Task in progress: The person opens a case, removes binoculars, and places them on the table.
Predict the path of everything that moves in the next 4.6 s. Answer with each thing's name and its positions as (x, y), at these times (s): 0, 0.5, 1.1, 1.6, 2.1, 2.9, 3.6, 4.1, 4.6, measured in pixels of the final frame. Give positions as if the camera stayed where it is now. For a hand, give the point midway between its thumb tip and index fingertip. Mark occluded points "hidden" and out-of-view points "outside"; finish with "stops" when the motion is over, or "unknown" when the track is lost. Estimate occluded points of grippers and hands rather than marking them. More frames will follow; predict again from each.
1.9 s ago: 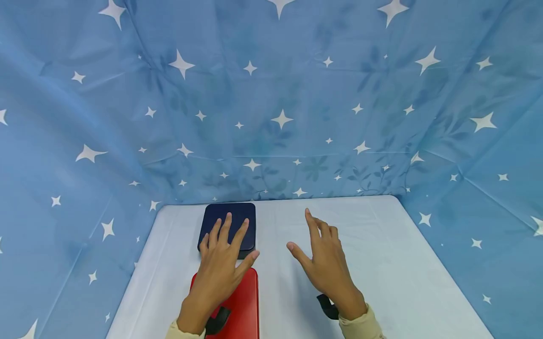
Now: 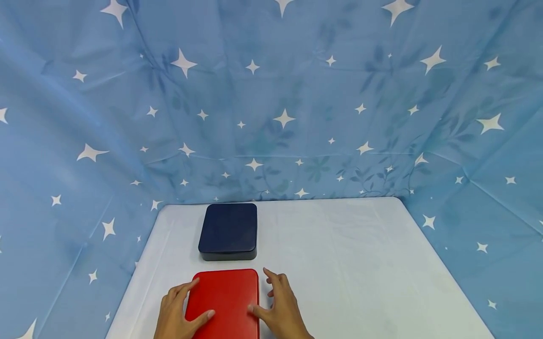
red square tin lid: (222, 307) (222, 307) (221, 304) (239, 298) (265, 297) (293, 297) (313, 301) (313, 304) (311, 306)
left hand: (210, 298) (208, 305) (206, 302) (222, 292) (247, 292) (276, 294) (297, 299) (298, 302) (297, 304)
right hand: (259, 288) (254, 297) (254, 294) (272, 285) (297, 285) (326, 287) (345, 293) (345, 298) (342, 299)

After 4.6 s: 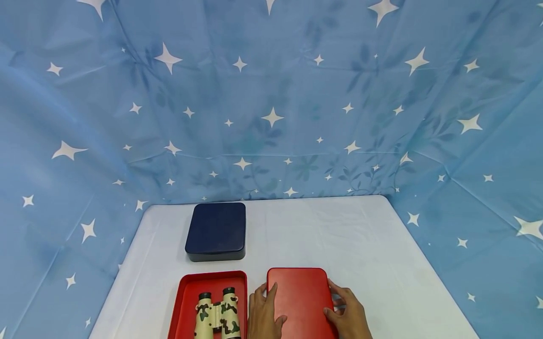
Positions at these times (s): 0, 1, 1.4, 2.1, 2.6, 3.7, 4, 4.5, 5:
left hand: (286, 303) (287, 297) (275, 289) (229, 290) (212, 298) (219, 316) (218, 316) (215, 313) (215, 306)
right hand: (330, 296) (323, 288) (297, 283) (252, 282) (236, 290) (228, 298) (230, 299) (229, 303) (226, 303)

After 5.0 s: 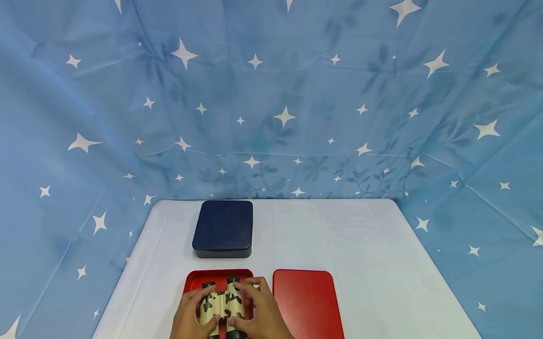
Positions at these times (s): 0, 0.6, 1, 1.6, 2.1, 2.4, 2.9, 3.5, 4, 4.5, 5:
camouflage binoculars: (221, 307) (232, 301) (246, 296) (264, 295) (281, 295) (293, 295) (306, 295) (317, 298) (326, 301) (337, 303) (343, 304)
left hand: (222, 304) (232, 296) (245, 291) (261, 291) (278, 292) (290, 293) (303, 295) (315, 297) (325, 300) (335, 302) (341, 304)
right hand: (234, 302) (240, 295) (256, 291) (275, 287) (294, 286) (305, 287) (318, 288) (330, 291) (339, 293) (349, 295) (355, 297)

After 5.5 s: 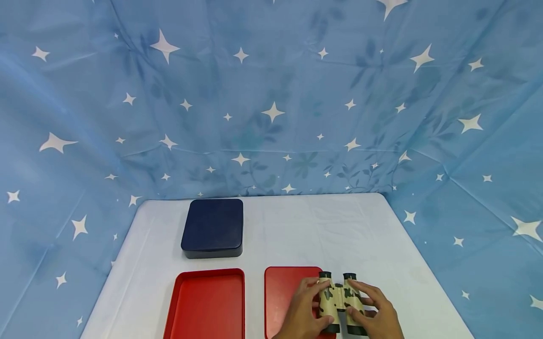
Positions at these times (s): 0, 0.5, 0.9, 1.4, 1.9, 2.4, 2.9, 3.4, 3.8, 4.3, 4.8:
camouflage binoculars: (340, 300) (347, 300) (352, 301) (359, 302) (363, 303) (367, 304) stops
left hand: (338, 300) (345, 300) (351, 300) (358, 302) (363, 303) (368, 304) (367, 302) (365, 296) (352, 277) (324, 264) (294, 257)
right hand: (352, 294) (359, 294) (364, 293) (370, 295) (374, 296) (379, 298) (379, 299) (380, 290) (364, 273) (337, 263) (308, 253)

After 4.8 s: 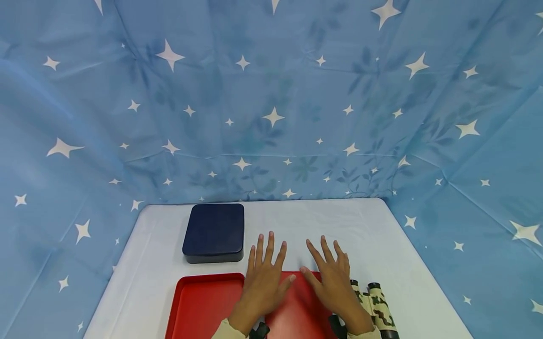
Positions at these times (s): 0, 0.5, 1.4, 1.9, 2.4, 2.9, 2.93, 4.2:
left hand: (295, 261) (268, 253) (239, 241) (223, 236) (214, 233) (204, 232) (204, 232) (199, 234)
right hand: (309, 256) (288, 249) (264, 239) (253, 233) (246, 231) (242, 231) (242, 232) (238, 234)

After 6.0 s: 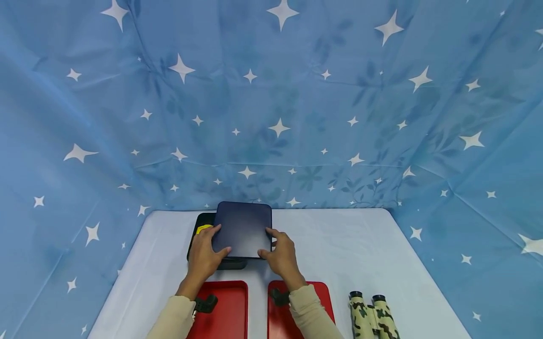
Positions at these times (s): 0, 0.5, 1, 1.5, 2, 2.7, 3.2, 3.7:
navy blue square tin lid: (243, 229) (255, 230) (266, 231) (276, 234) (285, 234) (291, 236) (293, 240) (290, 242)
left hand: (228, 237) (241, 238) (253, 240) (262, 242) (272, 244) (279, 246) (281, 249) (278, 254)
right hand: (266, 241) (278, 243) (290, 245) (299, 247) (309, 247) (315, 249) (316, 252) (315, 254)

